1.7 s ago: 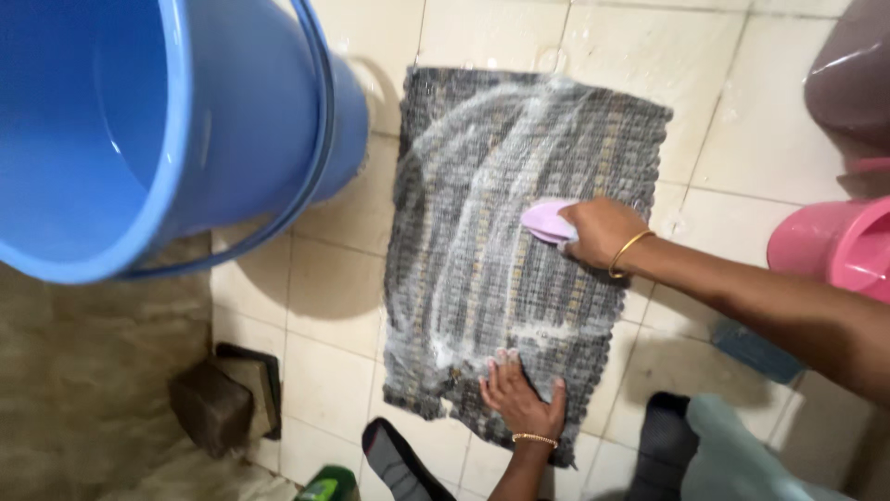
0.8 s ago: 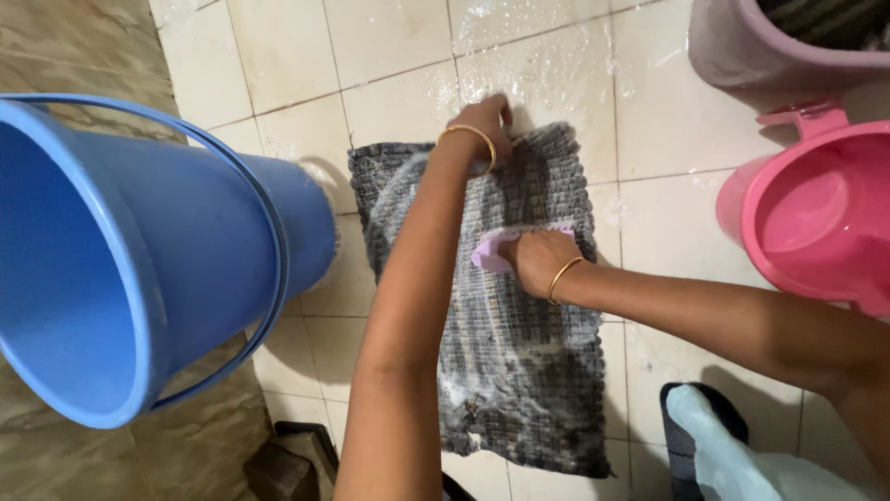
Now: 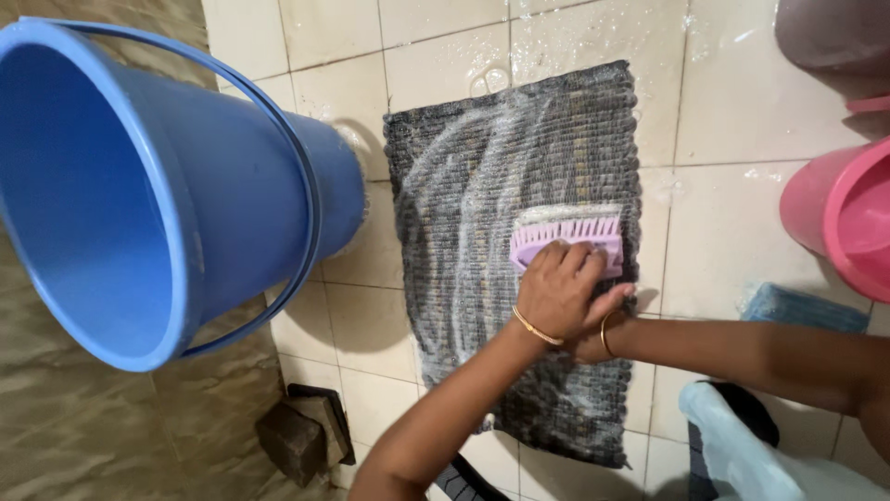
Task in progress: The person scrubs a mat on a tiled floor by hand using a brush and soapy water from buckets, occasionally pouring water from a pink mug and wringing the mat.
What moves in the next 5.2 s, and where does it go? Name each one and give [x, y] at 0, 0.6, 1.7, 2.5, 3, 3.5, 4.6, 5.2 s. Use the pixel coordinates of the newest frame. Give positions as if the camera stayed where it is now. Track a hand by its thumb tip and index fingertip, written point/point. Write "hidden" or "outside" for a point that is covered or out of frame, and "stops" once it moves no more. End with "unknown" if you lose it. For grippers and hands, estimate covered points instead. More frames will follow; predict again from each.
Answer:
grey woven mat: [512, 264] [518, 265] [552, 282] [538, 276] [530, 277] [538, 286] [580, 302] [581, 310]
lilac scrub brush: [566, 246] [503, 126] [631, 218] [625, 151] [485, 38] [498, 38] [502, 161] [470, 167]
left hand: [620, 282]/[593, 252] [519, 122]/[478, 127] [661, 225]/[626, 227] [646, 175]/[599, 163] [526, 62]/[485, 80] [530, 50]/[492, 67] [526, 187]/[491, 177] [492, 171]/[461, 189]
right hand: [557, 349]/[542, 336] [566, 368]/[545, 339] [584, 338]/[571, 304] [569, 337]/[565, 297] [567, 324]/[561, 283] [569, 326]/[557, 281] [601, 383]/[596, 351] [603, 387]/[594, 352]

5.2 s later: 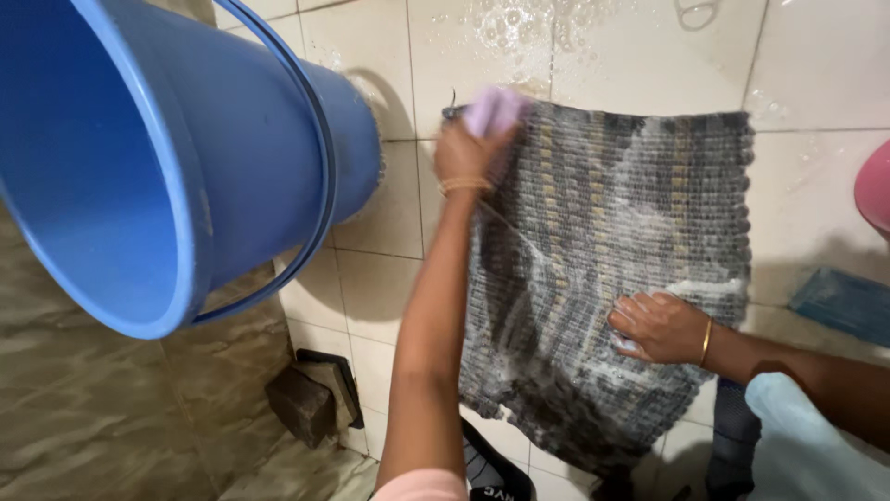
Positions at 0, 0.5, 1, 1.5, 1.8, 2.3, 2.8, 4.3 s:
grey woven mat: [601, 271] [620, 279] [626, 288] [612, 284] [611, 287] [606, 293] [593, 300] [570, 267]
lilac scrub brush: [491, 116] [558, 215] [548, 142] [440, 71] [666, 210] [467, 131] [514, 131] [587, 262]
left hand: [515, 120]/[480, 141] [573, 231]/[537, 216] [576, 160]/[536, 177] [472, 72]/[433, 87] [671, 224]/[624, 205] [499, 126]/[483, 158] [537, 132]/[507, 154] [639, 312]/[624, 302]
right hand: [619, 350]/[612, 314] [634, 356]/[626, 320] [634, 357]/[626, 319] [628, 360]/[619, 320] [629, 356]/[620, 319] [626, 353]/[613, 317] [620, 347]/[605, 311] [594, 281]/[588, 258]

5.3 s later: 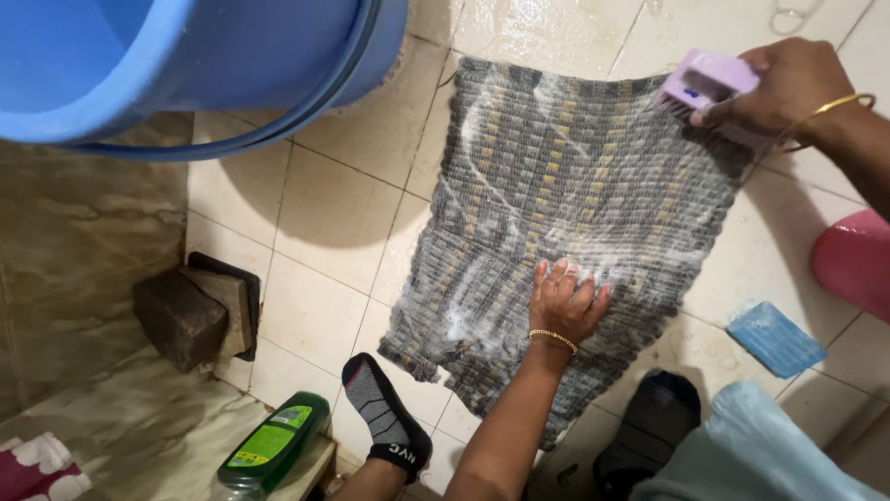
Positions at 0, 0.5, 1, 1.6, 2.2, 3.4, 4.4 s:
lilac scrub brush: [716, 95] [768, 40] [673, 120] [742, 34] hidden [586, 121] [640, 170]
left hand: [607, 288]/[592, 279] [608, 292]/[591, 282] [608, 290]/[591, 280] [611, 291]/[594, 281] [607, 287]/[590, 276] [616, 284]/[598, 277] [535, 251]/[541, 230]
right hand: [703, 128]/[735, 98] [710, 136]/[732, 111] [668, 160]/[685, 130] [664, 149]/[673, 118] [674, 105]/[692, 68] [585, 172]/[592, 139] [650, 207]/[669, 185]

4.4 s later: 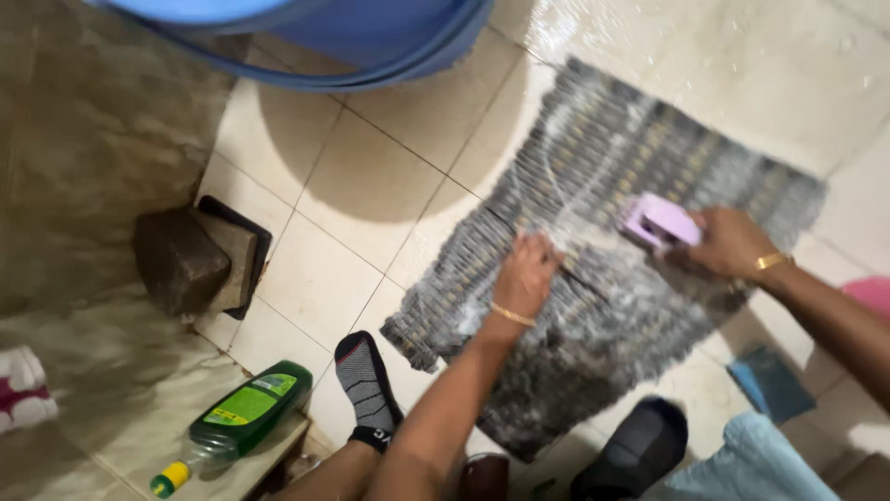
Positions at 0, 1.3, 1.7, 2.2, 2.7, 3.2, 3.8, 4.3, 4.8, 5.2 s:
lilac scrub brush: [663, 224] [589, 155] [598, 107] [649, 38] [645, 67] [640, 92] [573, 206] [581, 252] [632, 232] [642, 242]
left hand: [550, 269]/[562, 251] [568, 292]/[559, 275] [568, 296]/[560, 276] [567, 296]/[558, 277] [561, 299]/[552, 276] [556, 297]/[550, 276] [557, 295]/[550, 272] [561, 291]/[554, 270] stops
right hand: [664, 259]/[685, 244] [597, 185]/[619, 172] [593, 144]/[617, 128] [619, 79]/[631, 89] [622, 121]/[640, 95] [634, 128]/[645, 108] [592, 218]/[601, 191] [599, 252]/[610, 234] [639, 249]/[654, 230] [652, 258]/[672, 246]

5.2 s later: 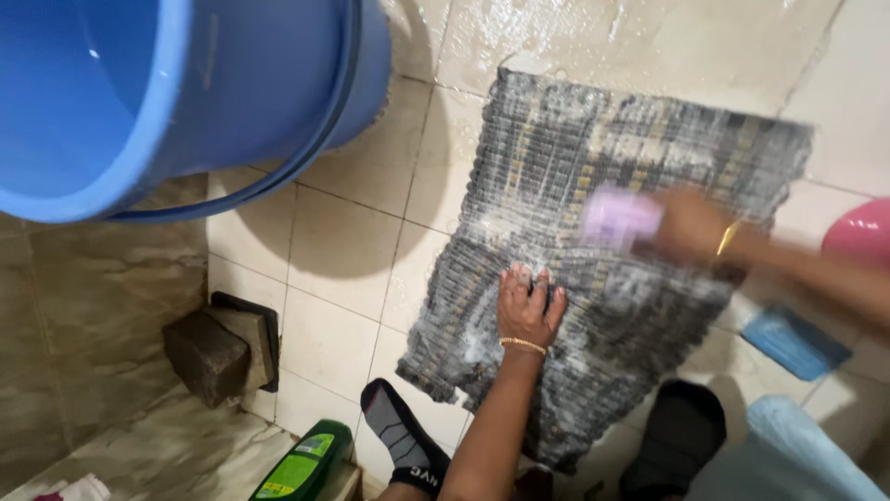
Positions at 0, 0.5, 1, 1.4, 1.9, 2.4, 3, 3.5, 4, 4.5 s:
grey woven mat: [584, 257] [577, 269] [553, 263] [556, 248] [540, 250] [532, 257] [529, 242] [526, 261] [527, 265] [529, 289]
lilac scrub brush: [623, 217] [697, 136] [588, 242] [664, 175] [630, 267] [566, 251] [544, 62] [452, 154] [644, 48] [668, 272]
left hand: [560, 292]/[544, 275] [561, 294]/[544, 278] [605, 299]/[591, 275] [614, 293]/[603, 281] [578, 301]/[573, 303] [563, 307]/[559, 313] [570, 307]/[561, 313] [568, 308]/[561, 316] [573, 313]/[562, 304] [568, 363]/[542, 332]
right hand: [638, 230]/[655, 209] [673, 183]/[690, 168] [613, 254]/[619, 229] [713, 198]/[713, 174] [689, 255]/[669, 240] [625, 217]/[632, 195] [578, 90]/[617, 71] [520, 155]/[519, 138] [662, 47]/[696, 30] [668, 207]/[716, 195]

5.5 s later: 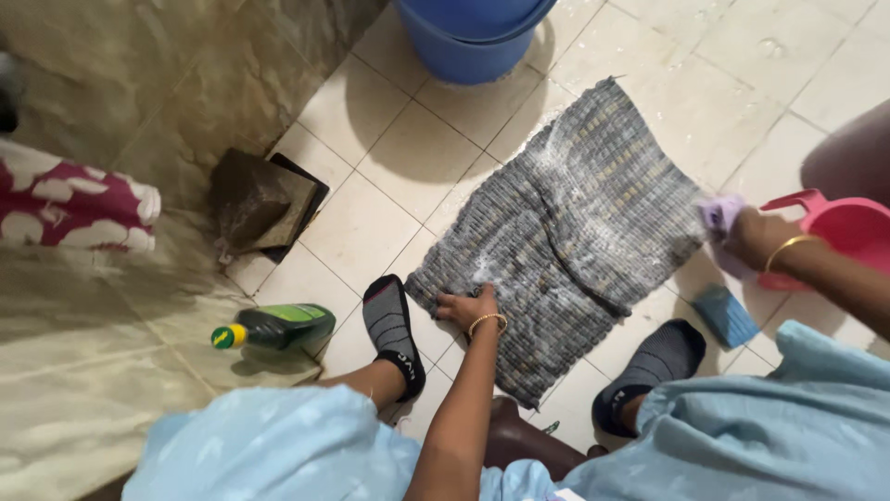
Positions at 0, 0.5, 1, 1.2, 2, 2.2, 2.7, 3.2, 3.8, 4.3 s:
grey woven mat: [553, 244] [569, 223] [556, 194] [555, 196] [548, 193] [592, 183] [653, 60] [615, 80] [578, 230] [558, 240]
lilac scrub brush: [723, 225] [729, 243] [706, 268] [714, 265] [786, 309] stops
left hand: [488, 286]/[436, 299] [487, 228]/[477, 201] [632, 246]/[621, 213] [660, 257]/[656, 223] [639, 184]/[668, 156] [645, 112]/[670, 81] outside outside [463, 312]/[464, 303] [514, 351]/[518, 343]
right hand: [729, 243]/[746, 237] [738, 253]/[762, 251] [731, 273]/[735, 268] [723, 268]/[742, 270] [616, 251]/[610, 207] [605, 216]/[609, 182] [812, 41]/[823, 33] [708, 162]/[691, 134] [527, 366]/[530, 359] [844, 204]/[853, 185]

